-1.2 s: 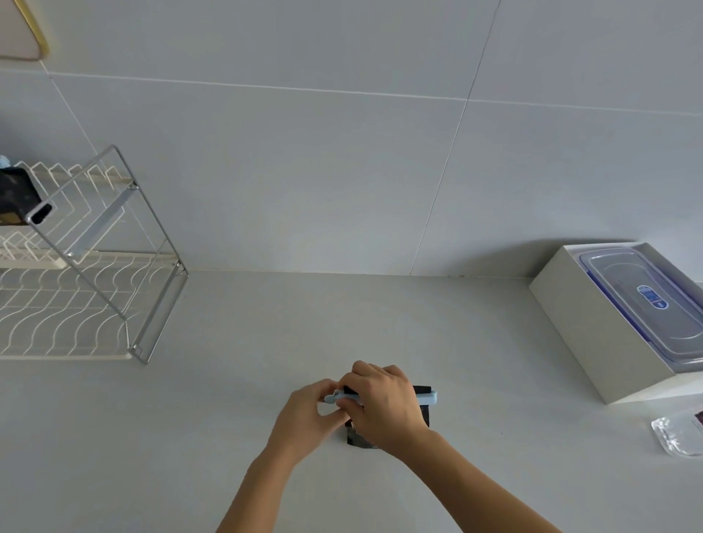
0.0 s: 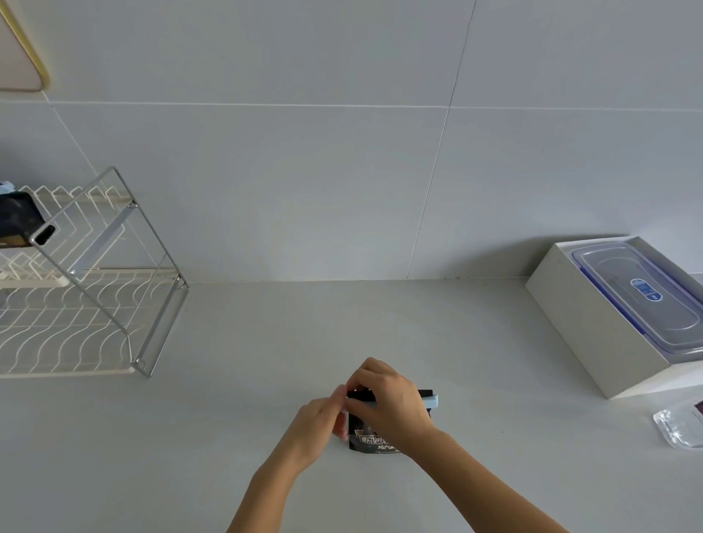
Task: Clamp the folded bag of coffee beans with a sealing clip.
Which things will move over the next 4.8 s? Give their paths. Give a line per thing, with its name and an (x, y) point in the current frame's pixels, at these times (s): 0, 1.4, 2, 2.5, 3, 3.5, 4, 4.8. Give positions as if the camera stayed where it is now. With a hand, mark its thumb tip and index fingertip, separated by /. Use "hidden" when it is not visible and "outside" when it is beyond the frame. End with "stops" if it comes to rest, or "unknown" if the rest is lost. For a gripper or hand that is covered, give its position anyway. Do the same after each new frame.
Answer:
black coffee bean bag: (384, 426) (392, 428) (389, 431) (397, 427) (394, 423) (386, 429) (384, 435) (361, 404)
light blue sealing clip: (390, 402) (400, 426) (389, 428) (389, 423) (386, 427) (379, 432) (377, 440) (355, 375)
left hand: (341, 381)/(344, 431) (358, 393)/(352, 432) (350, 398)/(350, 427) (430, 409)/(440, 405) (434, 416)/(429, 419) (429, 418)/(424, 407) (424, 426)/(415, 432) (342, 390)/(332, 387)
right hand: (343, 396)/(349, 392) (355, 423)/(365, 423) (363, 410)/(361, 417) (438, 391)/(416, 407) (436, 393)/(416, 404) (423, 395)/(418, 414) (426, 392)/(418, 413) (399, 401)/(389, 395)

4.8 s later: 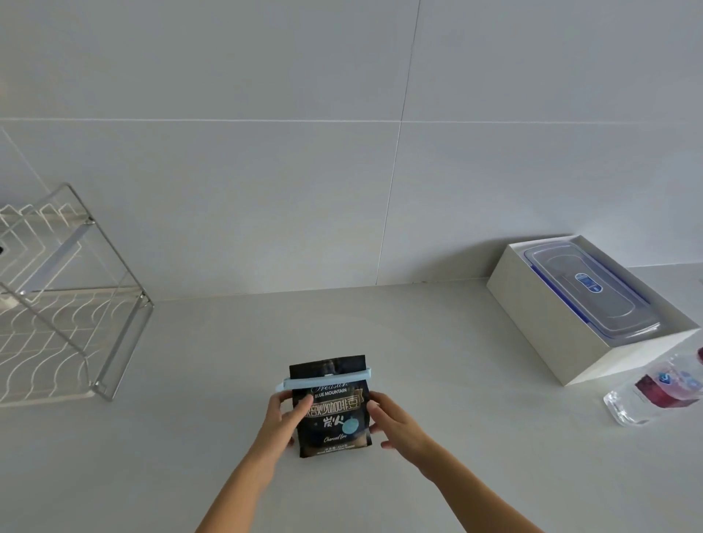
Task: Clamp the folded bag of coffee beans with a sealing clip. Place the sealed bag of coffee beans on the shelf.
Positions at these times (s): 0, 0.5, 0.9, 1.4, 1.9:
black coffee bean bag: (332, 409) (291, 369) (149, 264) outside outside
light blue sealing clip: (325, 380) (289, 333) (149, 219) outside outside
left hand: (312, 395)/(303, 394) (278, 383)/(272, 358) (99, 290)/(95, 248) outside outside
right hand: (369, 403)/(359, 397) (325, 376)/(318, 365) (195, 284)/(192, 273) outside (21, 219)/(34, 196)

